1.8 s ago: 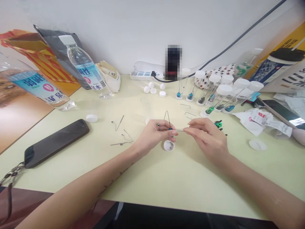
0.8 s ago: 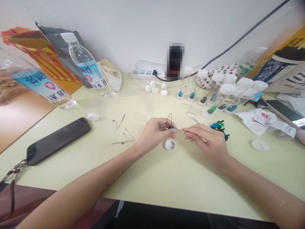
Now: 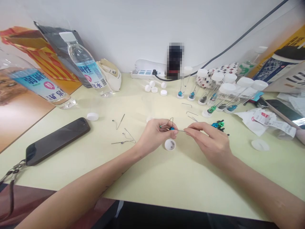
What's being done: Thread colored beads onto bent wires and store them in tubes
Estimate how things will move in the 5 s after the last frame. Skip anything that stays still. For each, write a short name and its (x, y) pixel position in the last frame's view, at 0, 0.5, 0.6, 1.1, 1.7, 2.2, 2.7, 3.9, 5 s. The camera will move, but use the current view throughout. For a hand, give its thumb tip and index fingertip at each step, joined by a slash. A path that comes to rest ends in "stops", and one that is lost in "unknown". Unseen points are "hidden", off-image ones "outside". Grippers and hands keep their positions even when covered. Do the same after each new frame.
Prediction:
left hand: (179, 132)/(179, 132) (179, 132)/(180, 132) (178, 132)/(180, 132) (178, 131)/(179, 131) (179, 131)/(178, 130) (178, 133)/(179, 132) (177, 130)/(176, 130) (181, 134)/(180, 131) (175, 124)/(181, 122)
right hand: (194, 134)/(185, 133) (191, 136)/(183, 133) (190, 136)/(182, 133) (190, 136)/(182, 131) (188, 135)/(183, 131) (188, 135)/(181, 135) (187, 136)/(182, 131) (194, 132)/(187, 135) (189, 130)/(183, 131)

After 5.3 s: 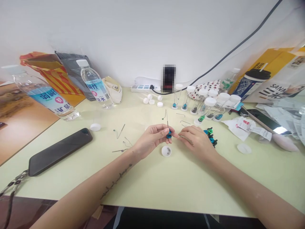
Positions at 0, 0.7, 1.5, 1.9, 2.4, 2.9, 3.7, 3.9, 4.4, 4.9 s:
blue bead with bent wire: (169, 134) (168, 136) (172, 136) (168, 133) (169, 135) (172, 137) (175, 140) stops
black thumb screw: hidden (210, 131) (207, 122) (182, 139) (183, 139) (181, 139) (183, 144) stops
left hand: (171, 130)/(175, 133) (171, 131)/(175, 134) (177, 141)/(178, 137) (172, 134)/(173, 134) (170, 136)/(171, 134) (177, 140)/(173, 138) (179, 146)/(175, 141) (180, 147)/(176, 141) stops
right hand: (181, 137)/(180, 137) (211, 128)/(208, 129) (206, 118)/(207, 119) (184, 147)/(174, 139) (180, 144)/(179, 139) (182, 144)/(180, 138) (183, 150)/(182, 145) (183, 149)/(184, 145) (182, 148)/(183, 139) (184, 144)/(181, 137)

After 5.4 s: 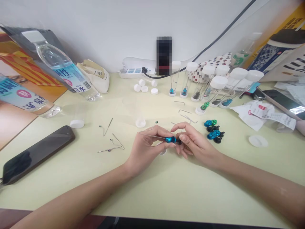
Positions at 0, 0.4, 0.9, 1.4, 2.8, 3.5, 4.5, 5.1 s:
blue bead with bent wire: (171, 139) (167, 135) (166, 133) (167, 133) (166, 133) (169, 135) (166, 131) (166, 132)
black thumb screw: (179, 141) (180, 133) (174, 138) (175, 141) (176, 136) stops
left hand: (175, 146)/(174, 139) (171, 140)/(168, 133) (168, 136)/(169, 132) (170, 137)/(169, 132) (172, 138)/(168, 132) (171, 142)/(172, 135) (171, 136)/(168, 130) (170, 136)/(169, 132)
right hand: (181, 134)/(172, 134) (177, 138)/(178, 133) (179, 144)/(177, 144) (182, 140)/(177, 141) (180, 142)/(176, 134) (181, 138)/(174, 132) (180, 138)/(176, 132) (180, 141)/(175, 132)

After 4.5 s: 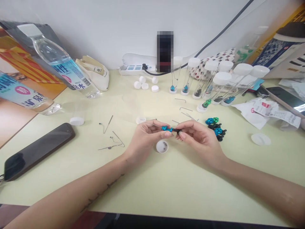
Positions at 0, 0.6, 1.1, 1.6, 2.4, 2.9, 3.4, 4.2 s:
blue bead with bent wire: (167, 128) (167, 130) (167, 130) (168, 131) (170, 134) (171, 133) (169, 131) (170, 131)
left hand: (172, 133)/(169, 128) (171, 134)/(170, 129) (172, 134)/(170, 130) (173, 137)/(169, 130) (174, 140)/(172, 132) (175, 138)/(174, 132) (173, 137)/(172, 130) (174, 137)/(171, 130)
right hand: (181, 136)/(177, 130) (182, 139)/(177, 130) (183, 141)/(178, 134) (182, 142)/(178, 133) (182, 136)/(176, 131) (182, 131)/(180, 136) (180, 134)/(179, 130) (179, 137)/(181, 134)

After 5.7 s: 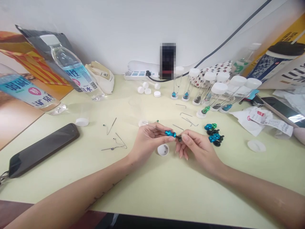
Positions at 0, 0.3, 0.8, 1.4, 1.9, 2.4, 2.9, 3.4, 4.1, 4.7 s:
black thumb screw: (180, 138) (178, 135) (178, 134) (177, 135) (178, 136) (177, 134) stops
right hand: (183, 136)/(178, 145) (195, 131)/(181, 131) (195, 133)/(178, 135) (194, 132)/(177, 135) (196, 132)/(178, 135) (195, 132)/(179, 133) (194, 132)/(178, 131) (193, 133)/(176, 131) (193, 134)/(176, 133) (192, 133)/(175, 134)

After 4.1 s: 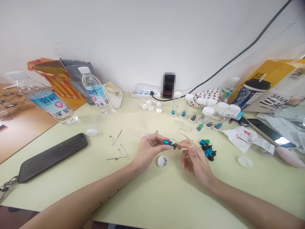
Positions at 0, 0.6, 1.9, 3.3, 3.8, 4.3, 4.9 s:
right hand: (189, 147)/(175, 146) (189, 147)/(175, 147) (189, 146)/(176, 149) (190, 146)/(176, 156) (191, 146)/(175, 150) stops

